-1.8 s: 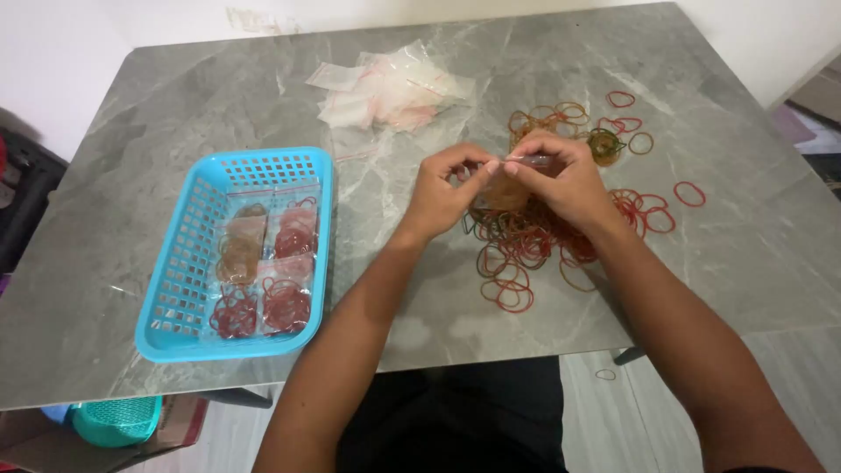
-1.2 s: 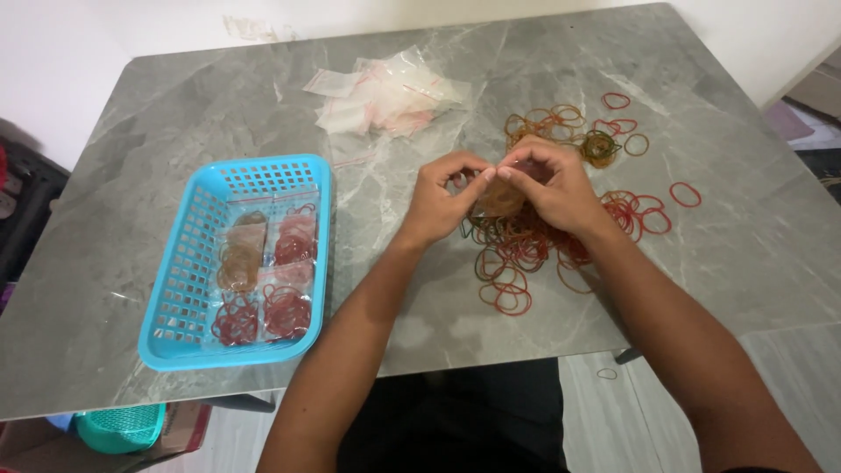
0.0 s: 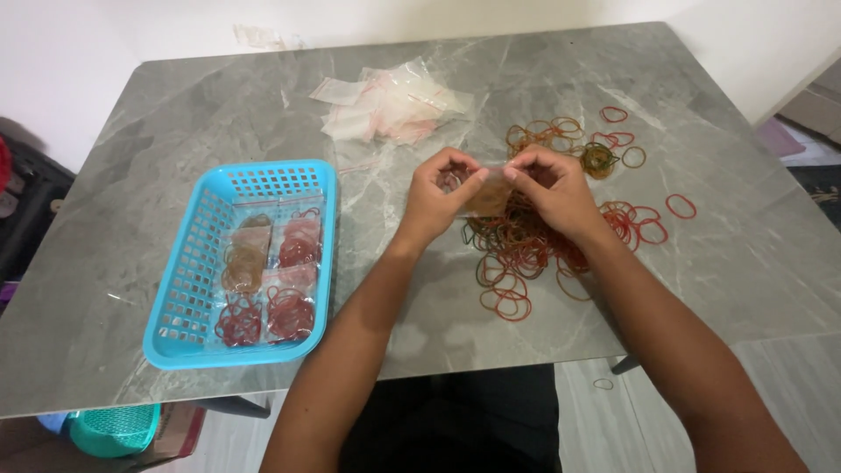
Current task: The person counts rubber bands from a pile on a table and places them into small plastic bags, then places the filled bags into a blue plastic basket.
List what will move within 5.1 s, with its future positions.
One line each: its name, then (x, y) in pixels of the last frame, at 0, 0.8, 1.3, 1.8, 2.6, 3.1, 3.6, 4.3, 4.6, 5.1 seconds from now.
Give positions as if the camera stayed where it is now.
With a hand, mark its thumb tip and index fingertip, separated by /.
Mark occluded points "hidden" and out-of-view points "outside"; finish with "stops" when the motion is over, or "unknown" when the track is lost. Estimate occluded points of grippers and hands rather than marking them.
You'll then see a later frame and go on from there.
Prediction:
small zip bag of tan rubber bands: (489, 196) (486, 199) (490, 201) (493, 190) (494, 207) (495, 205) (499, 187) (508, 182) (494, 201) (425, 266)
left hand: (486, 172)/(481, 165) (496, 179)/(493, 169) (493, 177)/(494, 172) (485, 160)/(492, 164) (486, 165)/(499, 176) (490, 166)/(505, 176) (507, 183)/(506, 174) (491, 174)/(493, 161) (482, 159)/(491, 164) (407, 260)/(405, 243)
right hand: (505, 173)/(506, 169) (503, 178)/(503, 173) (500, 177)/(500, 173) (514, 158)/(511, 156) (506, 169)/(499, 166) (508, 167)/(503, 162) (517, 154)/(513, 166) (523, 149)/(520, 151) (509, 160)/(506, 164) (431, 231)/(431, 229)

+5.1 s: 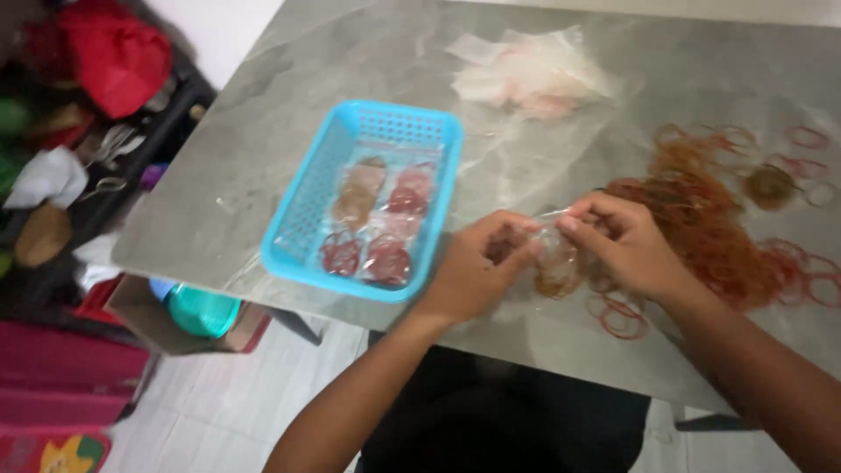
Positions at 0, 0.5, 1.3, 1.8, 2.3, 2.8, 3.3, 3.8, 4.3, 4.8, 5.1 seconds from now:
small zip bag of tan rubber bands: (557, 259) (449, 232) (355, 234) (353, 226) (365, 235) (361, 248) (354, 240) (347, 233) stops
left hand: (539, 245)/(540, 227) (426, 228)/(434, 196) (336, 231)/(339, 211) (350, 250)/(345, 210) (356, 242)/(348, 219) (362, 242)/(358, 229) (377, 233)/(368, 207) (542, 267)/(541, 207) (584, 188)/(579, 161) (576, 181)/(575, 166) (572, 187)/(571, 166)
right hand: (564, 224)/(564, 222) (485, 191)/(491, 209) (378, 211)/(386, 210) (377, 201)/(364, 199) (372, 198)/(371, 194) (376, 247)/(371, 225) (382, 230)/(377, 204) (541, 237)/(534, 199) (593, 186)/(587, 159) (587, 171)/(579, 153) (586, 171)/(583, 170)

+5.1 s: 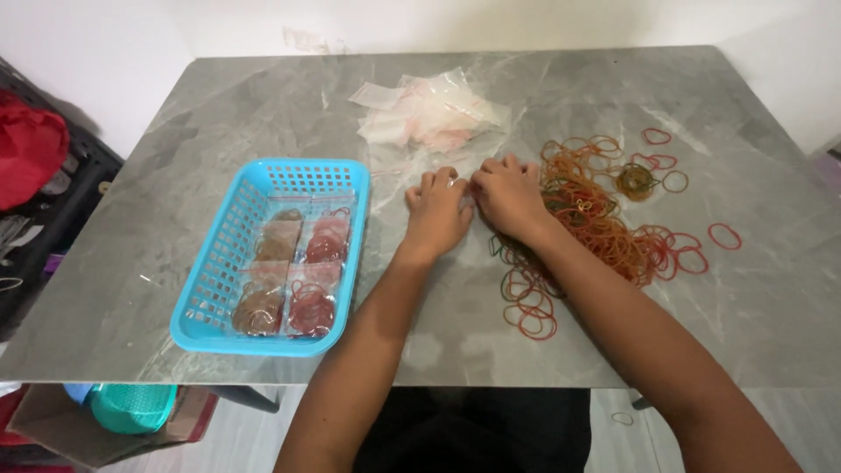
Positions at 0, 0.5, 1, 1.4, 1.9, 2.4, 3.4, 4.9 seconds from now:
small clear zip bag: (465, 187) (486, 188) (490, 191) (497, 192) (498, 199) (487, 200) (496, 204) (501, 199)
left hand: (470, 210)/(465, 191) (474, 200)/(471, 190) (482, 182)/(478, 183) (489, 181)/(483, 185) (502, 190)/(493, 198) (495, 190)/(493, 191) (494, 204)/(488, 205) (491, 208)/(500, 188)
right hand: (479, 193)/(477, 192) (501, 183)/(502, 182) (531, 178)/(531, 165) (492, 201)/(499, 175) (503, 194)/(503, 190) (497, 197)/(503, 200) (508, 195)/(512, 193) (516, 195)/(520, 191)

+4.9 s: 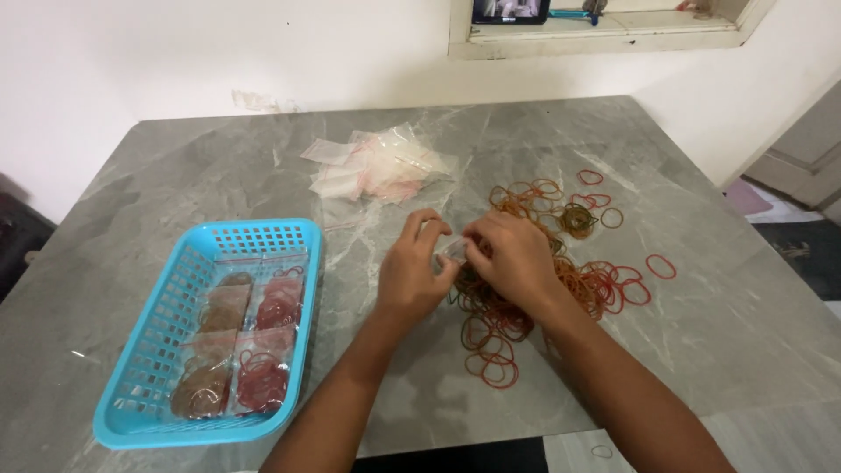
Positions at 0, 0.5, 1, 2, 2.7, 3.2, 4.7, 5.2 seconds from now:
small clear zip bag: (451, 248) (452, 253) (460, 237) (457, 245) (471, 229) (476, 236) (477, 262) (471, 266)
left hand: (441, 258)/(448, 238) (461, 262)/(463, 235) (449, 246)/(459, 234) (469, 281)/(446, 211) (444, 232)/(433, 201) (445, 232)/(444, 218) (494, 295)/(489, 242) (491, 290)/(482, 246)
right hand: (465, 243)/(469, 238) (469, 237)/(469, 233) (477, 234)/(473, 228) (479, 232)/(474, 204) (500, 219)/(492, 185) (508, 229)/(497, 196) (478, 271)/(476, 213) (486, 255)/(480, 220)

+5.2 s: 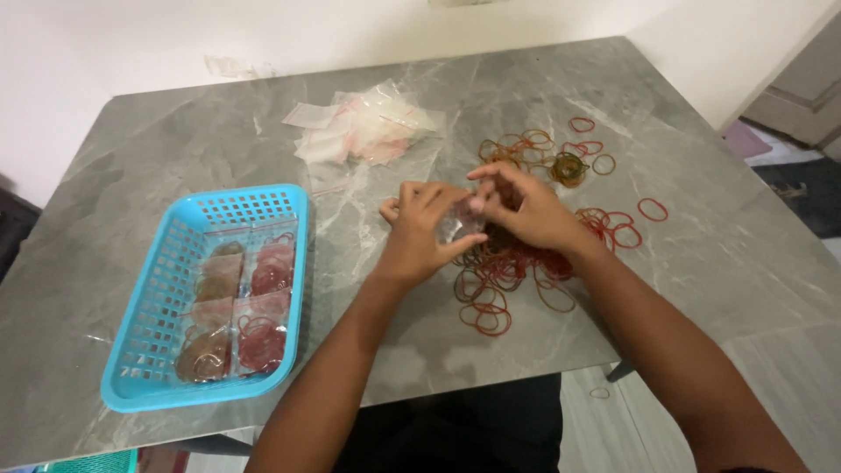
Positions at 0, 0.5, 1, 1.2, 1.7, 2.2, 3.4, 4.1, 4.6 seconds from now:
small clear zip bag: (461, 221) (458, 215) (460, 215) (459, 216) (458, 207) (461, 204) (434, 195) (464, 213) (467, 213)
red rubber band: hidden hidden hidden (517, 200) (486, 186) (474, 201) (434, 195) hidden hidden
red rubber band: hidden hidden hidden hidden hidden hidden (491, 198) (481, 197) (471, 208)
left hand: (482, 242)/(471, 199) (481, 239)/(462, 184) (480, 239)/(461, 186) (479, 238)/(460, 184) (480, 228)/(457, 177) (477, 233)/(457, 174) (470, 214)/(429, 164) (491, 245)/(468, 181) (491, 246)/(469, 183)
right hand: (476, 208)/(469, 173) (526, 202)/(523, 196) (521, 214)/(529, 208) (524, 200)/(525, 195) (499, 185)/(501, 174) (485, 201)/(487, 193) (503, 192)/(509, 192) (498, 187)/(499, 178) (488, 201)/(483, 191)

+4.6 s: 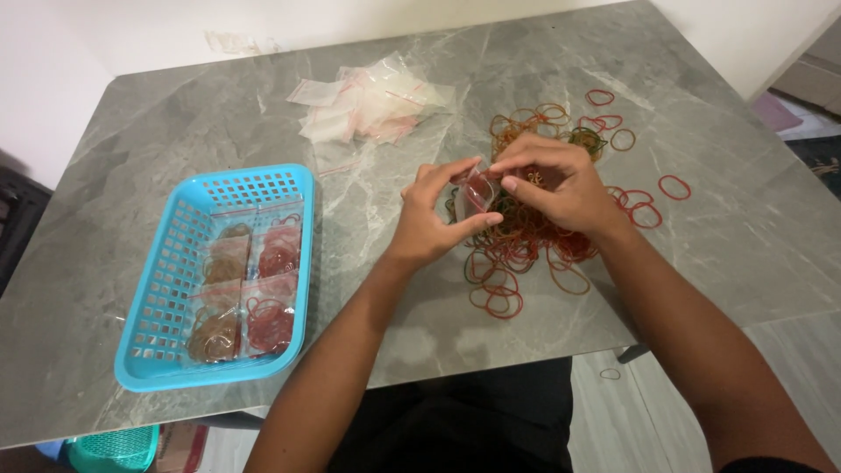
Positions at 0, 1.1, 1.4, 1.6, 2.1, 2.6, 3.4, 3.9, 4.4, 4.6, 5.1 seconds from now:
small clear zip bag: (474, 192) (448, 180) (447, 181) (453, 184) (460, 184) (463, 186) (432, 172) (437, 179) (452, 181) (453, 182) (467, 192)
red rubber band: hidden hidden (485, 179) (497, 160) (483, 163) (469, 177) hidden hidden hidden hidden hidden
red rubber band: hidden hidden hidden hidden hidden hidden hidden (478, 179) (481, 160) (476, 167) (471, 187)
left hand: (500, 226)/(477, 160) (481, 199)/(450, 146) (484, 206)/(450, 145) (488, 212)/(455, 147) (488, 204)/(456, 145) (490, 208)/(461, 148) (471, 182)/(424, 142) (479, 190)/(433, 143) (484, 203)/(450, 145) (484, 203)/(454, 146) (492, 214)/(471, 153)
right hand: (497, 180)/(491, 169) (485, 206)/(492, 203) (494, 180)/(495, 172) (507, 162)/(509, 152) (494, 158)/(498, 149) (480, 171)/(484, 163) (479, 220)/(478, 207) (491, 184)/(489, 175) (501, 164)/(500, 154) (492, 174)/(490, 164) (481, 185)/(482, 174)

